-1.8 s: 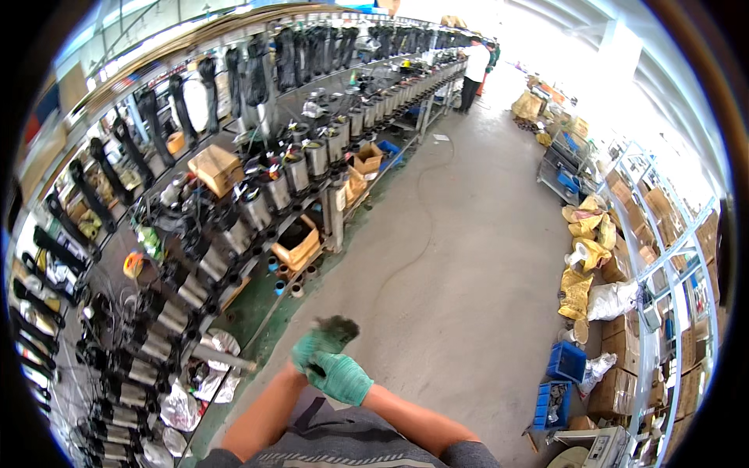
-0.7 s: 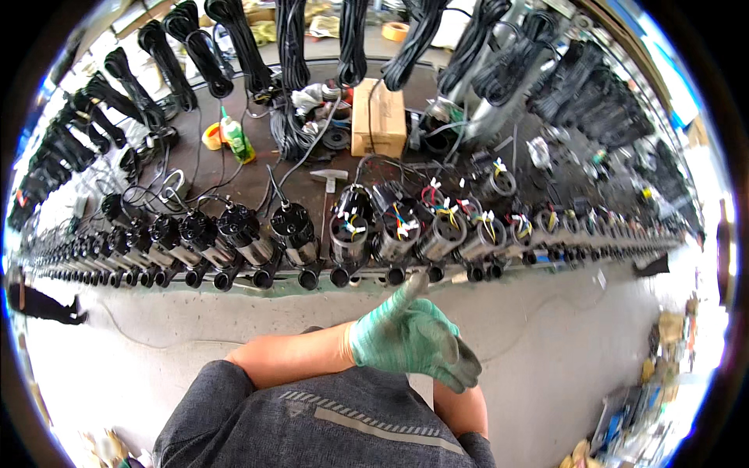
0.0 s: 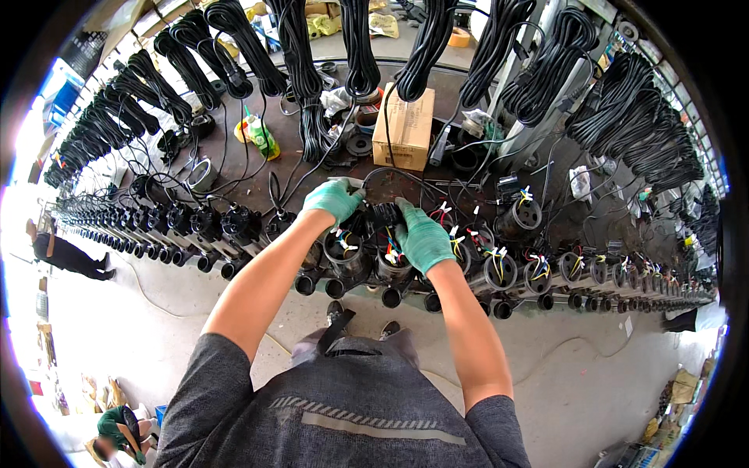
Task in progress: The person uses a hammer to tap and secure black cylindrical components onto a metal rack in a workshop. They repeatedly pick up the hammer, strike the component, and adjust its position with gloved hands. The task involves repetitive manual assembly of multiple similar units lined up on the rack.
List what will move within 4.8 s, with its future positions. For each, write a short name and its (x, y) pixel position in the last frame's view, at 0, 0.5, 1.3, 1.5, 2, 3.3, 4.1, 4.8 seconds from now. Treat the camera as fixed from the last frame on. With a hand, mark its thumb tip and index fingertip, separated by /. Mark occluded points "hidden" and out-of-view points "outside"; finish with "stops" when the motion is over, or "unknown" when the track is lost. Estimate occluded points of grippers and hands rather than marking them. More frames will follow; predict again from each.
black pump cap with power cord: (351, 219) (346, 222) (337, 233) (345, 235) (339, 231) (341, 235) (338, 236) (332, 243)
black pump cap with power cord: (385, 218) (431, 224) (425, 220) stops
left hand: (367, 192)/(350, 191) (342, 192)/(343, 184) (335, 197)/(345, 194) (344, 203)/(351, 199) (349, 216)/(355, 215) (323, 281)/(327, 256) (347, 271)/(336, 220) (325, 274)/(316, 226)
right hand: (400, 232)/(405, 202) (445, 236)/(455, 221) (367, 243)/(357, 237) (371, 237)/(356, 229) (368, 237)/(372, 217) (357, 235)/(363, 223) (354, 243)/(365, 228) (334, 295)/(336, 292)

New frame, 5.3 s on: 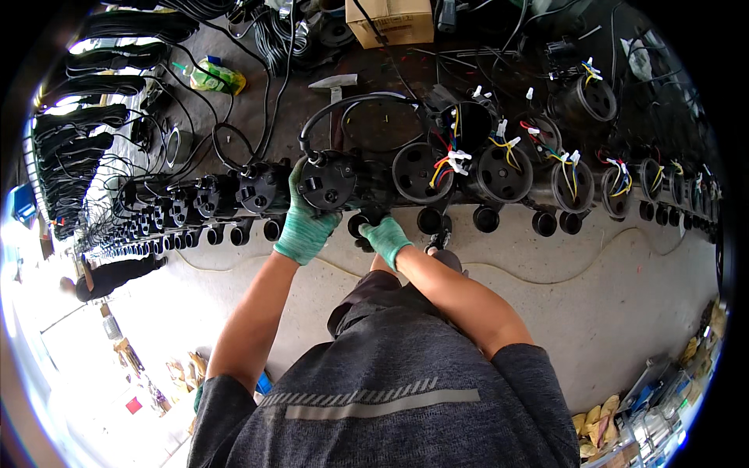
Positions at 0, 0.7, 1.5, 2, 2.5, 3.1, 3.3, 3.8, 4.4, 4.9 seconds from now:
black pump cap with power cord: (329, 183) (329, 181) (326, 175) (311, 169) (319, 172) (316, 175) (317, 175) (310, 179) (320, 181) (322, 183)
steel cylindrical pump body: (369, 190) (371, 188) (359, 184) (342, 189) (335, 185) (347, 191) (349, 192) (342, 195) (351, 193) (360, 190)
left hand: (337, 215)/(304, 159) (339, 214)/(315, 167) (334, 173)/(324, 144) (295, 131)/(302, 142) (321, 196)/(294, 144) (331, 212)/(327, 192) (330, 210)/(329, 190) (318, 214)/(317, 196) (348, 210)/(333, 180) (354, 215)/(337, 180)
right hand: (357, 226)/(362, 210) (368, 227)/(381, 214) (366, 228)/(372, 220) (354, 214)/(362, 217) (347, 212)/(355, 209) (360, 216)/(366, 217) (361, 216)/(370, 212) (359, 228)/(366, 217) (363, 218)/(372, 211) (366, 221)/(374, 214)

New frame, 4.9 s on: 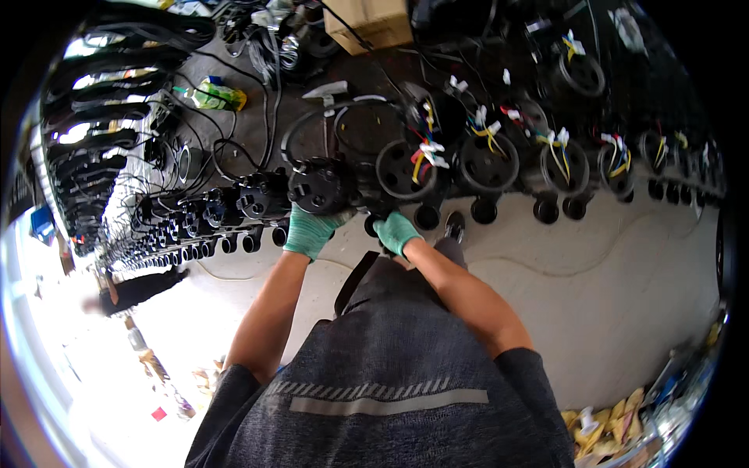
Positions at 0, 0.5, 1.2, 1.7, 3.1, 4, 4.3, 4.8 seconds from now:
hammer with dark red handle: (329, 110) (329, 110) (326, 93) (219, 39) (526, 261) (431, 216) (424, 221) (425, 227)
black pump cap with power cord: (321, 187) (325, 186) (325, 186) (325, 186) (335, 169) (353, 161) stops
left hand: (354, 216)/(336, 184) (273, 126)/(276, 108) (339, 106)/(323, 106) (262, 54)/(253, 35) (345, 167)/(334, 144) (357, 158)/(345, 143) stops
right hand: (371, 222)/(380, 215) (439, 234)/(437, 217) (484, 290)/(485, 275) (452, 231)/(449, 216) (502, 289)/(514, 272) (432, 238)/(443, 229) (427, 242)/(438, 231) (429, 249)/(442, 240)

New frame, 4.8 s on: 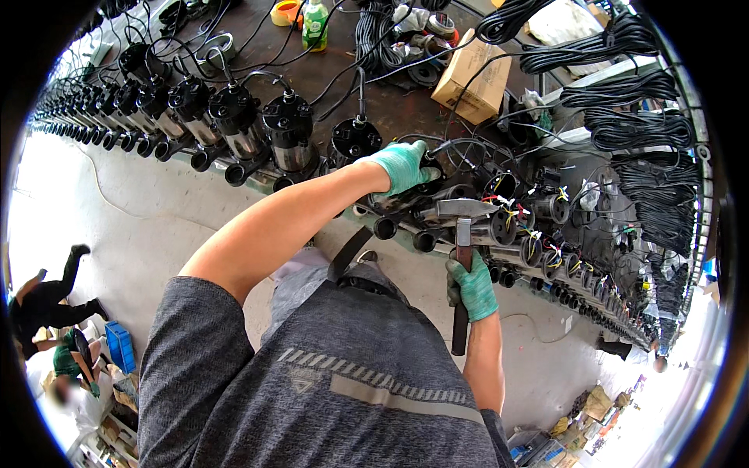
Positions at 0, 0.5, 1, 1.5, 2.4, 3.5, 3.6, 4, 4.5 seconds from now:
hammer with dark red handle: (463, 246) (497, 200) (494, 177) (432, 188) (470, 204) (571, 278) (578, 280) (573, 289) (573, 289)
black pump cap with power cord: (423, 171) (422, 172) (420, 168) (417, 170) (423, 170) (448, 179) (448, 179) (491, 196) (546, 214)
black pump cap with power cord: (499, 184) (499, 184) (499, 184) (499, 184) (499, 184) (499, 184) (499, 184) (494, 184) (484, 182)
steel cylindrical pump body: (400, 200) (400, 200) hidden hidden (403, 206) (410, 199) (410, 198) (432, 209) (432, 209)
left hand: (435, 176)/(419, 156) (434, 194)/(417, 149) (434, 201)/(418, 155) (431, 207)/(415, 155) (411, 169)/(409, 158) (414, 143)/(398, 144) (411, 142)/(396, 144) (432, 147)/(430, 130) (468, 153)/(445, 155)
right hand: (450, 262)/(456, 260) (486, 228)/(499, 220) (471, 211)/(488, 196) (442, 217)/(460, 198) (468, 232)/(482, 220) (566, 285)/(573, 286) (570, 272)/(574, 271) (500, 182)/(505, 170) (489, 196)/(499, 188)

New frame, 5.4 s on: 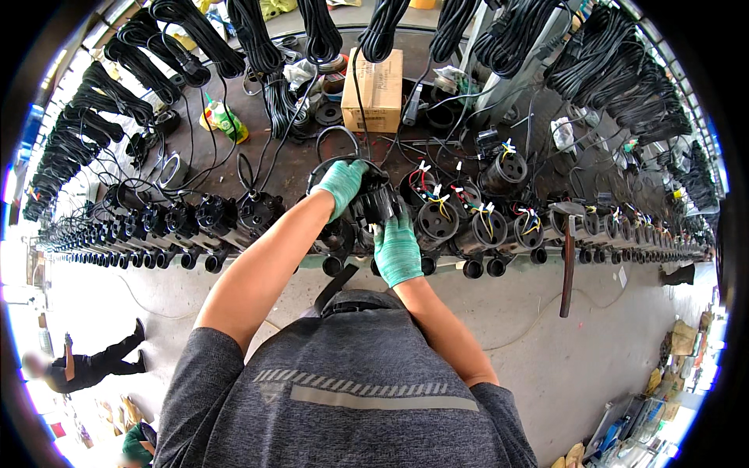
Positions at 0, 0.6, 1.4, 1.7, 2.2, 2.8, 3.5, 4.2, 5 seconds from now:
black pump cap with power cord: (377, 201) (378, 204) (379, 210) (382, 213) (388, 210) (379, 212) (368, 218) (362, 219) (370, 218)
left hand: (361, 168)/(364, 170) (377, 178)/(371, 175) (385, 191)/(379, 181) (387, 192)/(381, 179) (392, 198)/(390, 186) (325, 118)/(329, 115) (365, 248)/(358, 193) (352, 245)/(359, 192) (360, 244)/(361, 196)
right hand: (375, 227)/(390, 209) (395, 227)/(397, 216) (401, 243)/(399, 225) (404, 227)/(404, 212) (392, 214)/(394, 198) (380, 209)/(387, 197) (380, 276)/(385, 270) (365, 273)/(366, 281) (373, 273)/(378, 280)

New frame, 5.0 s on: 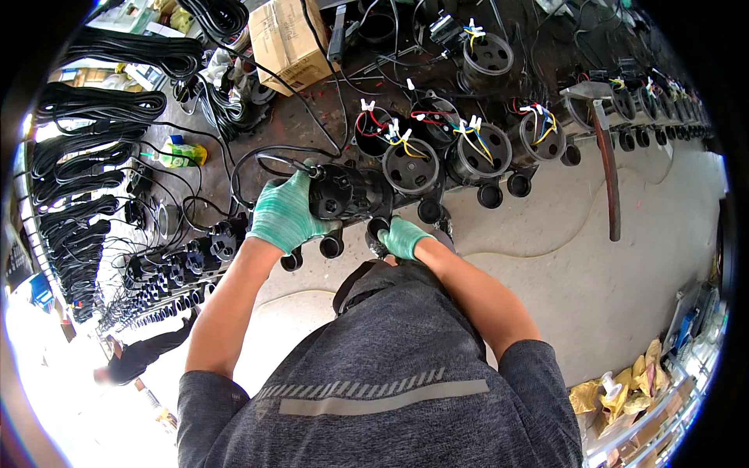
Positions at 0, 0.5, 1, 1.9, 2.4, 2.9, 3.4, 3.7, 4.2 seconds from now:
hammer with dark red handle: (603, 136) (603, 136) (603, 136) (605, 134) (588, 149) (399, 254) (399, 257) (404, 252) (429, 241)
black pump cap with power cord: (335, 192) (333, 181) (353, 168) (332, 180) (330, 185) (331, 188) (331, 189) (333, 188) (348, 169)
left hand: (335, 226)/(313, 174) (341, 198)/(326, 166) (351, 157)/(346, 153) (335, 163)/(333, 161) (328, 164)/(327, 161) (327, 165)/(326, 162) (327, 164)/(325, 162) (327, 163)/(326, 162) (350, 152)/(342, 144)
right hand: (379, 234)/(389, 236) (344, 185)/(353, 159) (359, 173)/(358, 153) (593, 138)/(610, 120) (573, 181)/(578, 166) (414, 268)/(415, 249) (415, 267)/(417, 249) (419, 268)/(419, 248) (440, 266)/(444, 247)

